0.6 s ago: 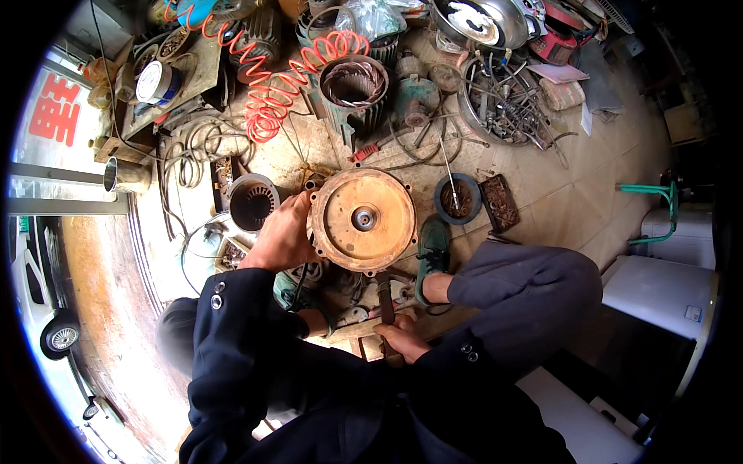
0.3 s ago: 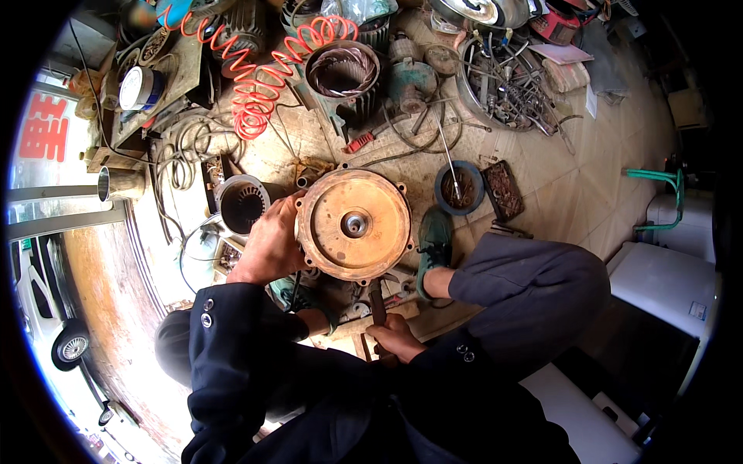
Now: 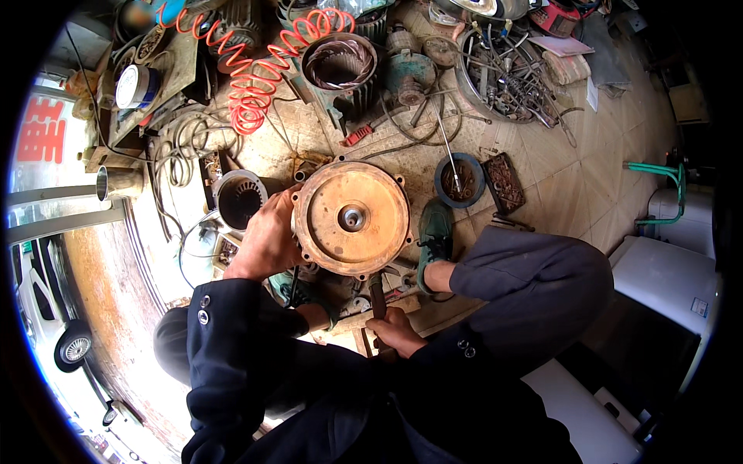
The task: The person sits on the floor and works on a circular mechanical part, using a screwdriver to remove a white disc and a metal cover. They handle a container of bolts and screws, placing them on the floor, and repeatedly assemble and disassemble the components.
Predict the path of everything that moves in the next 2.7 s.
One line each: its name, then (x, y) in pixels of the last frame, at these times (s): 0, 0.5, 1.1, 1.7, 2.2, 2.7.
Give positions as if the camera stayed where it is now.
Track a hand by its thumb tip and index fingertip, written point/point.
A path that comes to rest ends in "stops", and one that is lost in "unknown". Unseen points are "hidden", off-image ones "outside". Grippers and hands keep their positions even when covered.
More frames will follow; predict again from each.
pump motor with rusty round flange: (352, 218) (355, 212) (356, 205) (353, 212) (351, 217) (367, 222)
claw hammer with wooden handle: (378, 303) (419, 304) (408, 309) (406, 307) (392, 304) (392, 308)
left hand: (319, 240)/(311, 187) (315, 244)/(307, 190) (317, 241)/(304, 189) (318, 245)/(307, 190) (318, 245)/(304, 186) (309, 257)/(311, 184)
right hand: (368, 322)/(375, 329) (397, 324)/(395, 317) (391, 339)/(391, 322) (389, 325)/(388, 324) (378, 320)/(376, 319) (379, 321)/(380, 323)

